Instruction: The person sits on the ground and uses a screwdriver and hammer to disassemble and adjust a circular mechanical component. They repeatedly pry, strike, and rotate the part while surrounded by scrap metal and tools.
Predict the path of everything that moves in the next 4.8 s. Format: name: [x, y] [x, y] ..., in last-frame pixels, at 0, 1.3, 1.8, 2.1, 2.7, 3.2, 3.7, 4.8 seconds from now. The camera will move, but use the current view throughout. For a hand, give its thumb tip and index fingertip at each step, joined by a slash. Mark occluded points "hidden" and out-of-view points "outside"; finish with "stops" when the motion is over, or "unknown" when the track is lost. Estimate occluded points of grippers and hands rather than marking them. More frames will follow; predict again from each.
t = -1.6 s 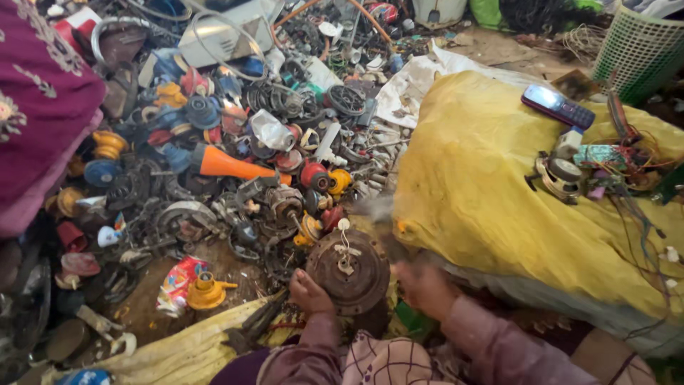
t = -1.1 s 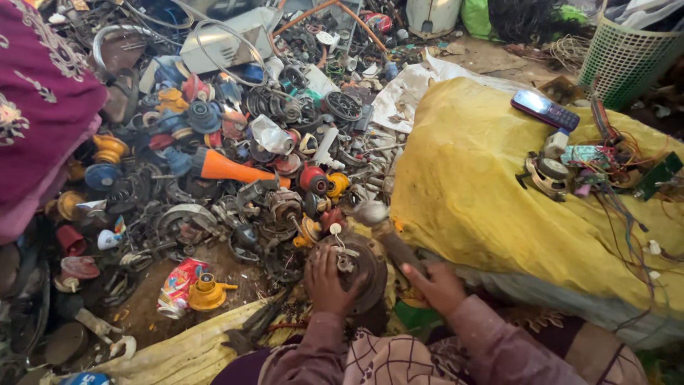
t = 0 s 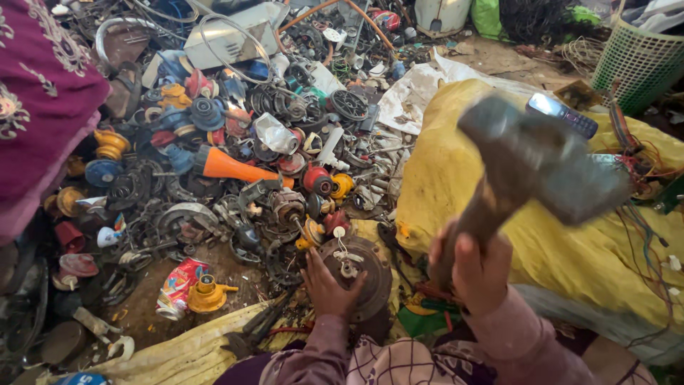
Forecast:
hammer with wooden handle: [502, 192] [383, 257] [469, 217] [401, 266] [494, 209] [420, 225] [422, 235] [408, 233]
left hand: [369, 267]/[308, 241] [348, 263]/[301, 250] [357, 255]/[309, 238] [346, 258]/[291, 241] [351, 256]/[299, 246] [348, 256]/[308, 250] [349, 258]/[307, 248] [351, 260]/[312, 238]
right hand: [461, 244]/[444, 239] [385, 271]/[393, 293] [444, 256]/[445, 268] [393, 280]/[406, 306] [450, 253]/[446, 258] [426, 265]/[425, 290] [420, 269]/[418, 265] [413, 257]/[421, 271]

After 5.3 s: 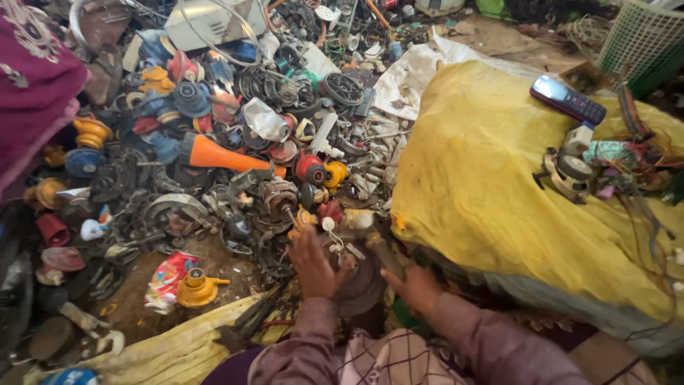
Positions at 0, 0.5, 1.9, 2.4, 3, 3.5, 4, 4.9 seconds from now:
hammer with wooden handle: [381, 250] [499, 182] [417, 345] stops
left hand: [356, 251]/[307, 220] [357, 251]/[307, 219] [385, 332]/[398, 322] outside outside [298, 260]/[297, 260] [371, 298]/[331, 243] [375, 307]/[337, 243]
right hand: [384, 257]/[400, 268] [458, 228]/[452, 237] outside/[441, 371] outside outside [413, 273]/[411, 264] [417, 271]/[417, 262] [444, 214]/[443, 247]

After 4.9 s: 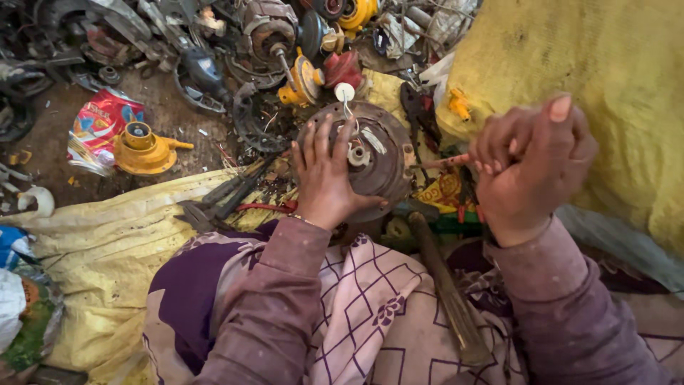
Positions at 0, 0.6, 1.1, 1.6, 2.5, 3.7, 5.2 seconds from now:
red-handled screwdriver: [470, 159] [464, 166] [468, 143] [423, 159] [450, 157] [457, 165] [462, 154]
left hand: [380, 204]/[349, 118] [383, 205]/[351, 119] [384, 202]/[353, 118] [386, 197]/[382, 116] [377, 202]/[370, 115] stops
right hand: [568, 108]/[526, 158] [547, 120]/[513, 161] [477, 95]/[471, 128] [402, 160]/[417, 170] [438, 143]/[451, 170] [528, 114]/[514, 160] [524, 127]/[508, 167]

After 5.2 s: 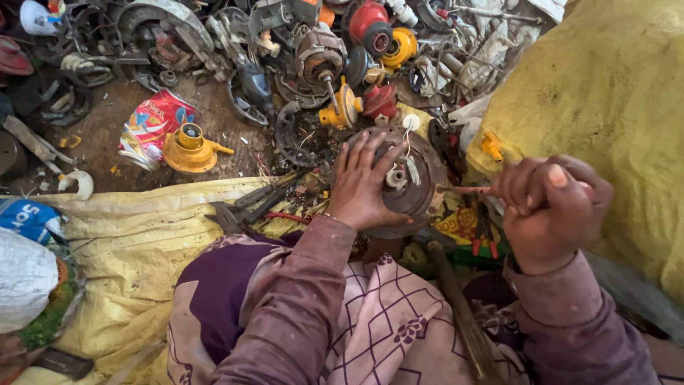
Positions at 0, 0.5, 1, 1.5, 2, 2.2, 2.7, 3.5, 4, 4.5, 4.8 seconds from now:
red-handled screwdriver: [494, 191] [488, 192] [479, 187] [491, 188] [492, 179] [494, 180] [491, 171] [493, 169] [495, 212] [507, 186] [500, 177]
left hand: [406, 225]/[404, 142] [409, 224]/[404, 142] [408, 220]/[402, 142] [403, 222]/[400, 145] [400, 220]/[400, 144] [401, 218]/[402, 142] [402, 219]/[402, 146] [398, 216]/[400, 146] [409, 214]/[371, 131] [417, 208]/[384, 124] [413, 206]/[392, 133]
right hand: [556, 174]/[535, 208] [539, 175]/[521, 207] [525, 165]/[506, 199] [493, 198]/[492, 208] [518, 152]/[508, 176] [543, 128]/[511, 157] [470, 148]/[474, 178] [462, 169]/[477, 182] [501, 199]/[494, 212] [576, 169]/[540, 205] [566, 146]/[534, 190]

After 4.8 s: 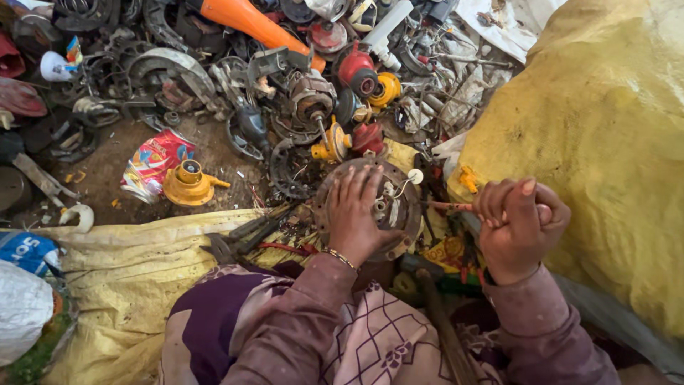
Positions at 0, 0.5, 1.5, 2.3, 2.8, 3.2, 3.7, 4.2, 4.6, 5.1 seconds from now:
red-handled screwdriver: [476, 209] [473, 208] [460, 183] [463, 198] [457, 206] [461, 200] [436, 174] [460, 202] [475, 202] [473, 205]
left hand: [402, 235]/[379, 166] [403, 233]/[380, 170] [403, 228]/[385, 180] [398, 228]/[384, 180] [392, 226]/[378, 181] [392, 224]/[377, 178] [391, 226]/[378, 177] [391, 224]/[376, 178] [391, 225]/[377, 181] [399, 225]/[380, 169]
right hand: [530, 181]/[507, 220] [529, 177]/[502, 213] [439, 173]/[454, 190] [517, 148]/[484, 186] [483, 166]/[463, 190] [483, 168]/[484, 171] [413, 172]/[441, 159] [457, 212]/[470, 182] [466, 210]/[498, 189] [466, 207]/[489, 184]

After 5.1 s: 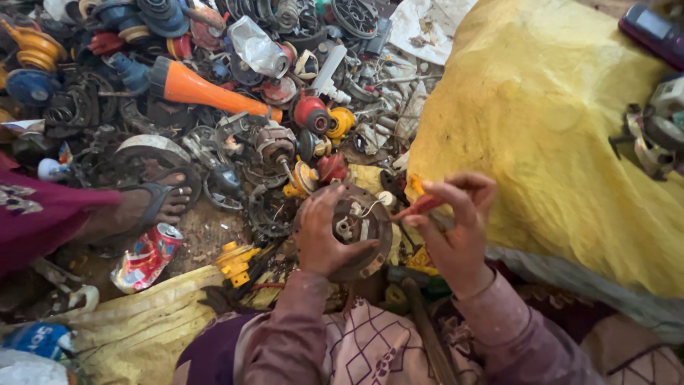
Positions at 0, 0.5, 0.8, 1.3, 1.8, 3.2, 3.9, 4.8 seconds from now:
red-handled screwdriver: [420, 206] [426, 200] [407, 202] [457, 208] [417, 222] [416, 217] stops
left hand: [374, 240]/[345, 194] [380, 234]/[386, 206] [381, 229]/[381, 203] [377, 232]/[380, 193] [380, 227]/[382, 194] [389, 229]/[392, 193] stops
right hand: [416, 210]/[426, 185] [419, 200]/[433, 175] [402, 216]/[410, 183] [458, 215]/[443, 186] [414, 222]/[401, 209] [423, 227]/[404, 206] [421, 225]/[404, 206] [422, 231]/[402, 206]

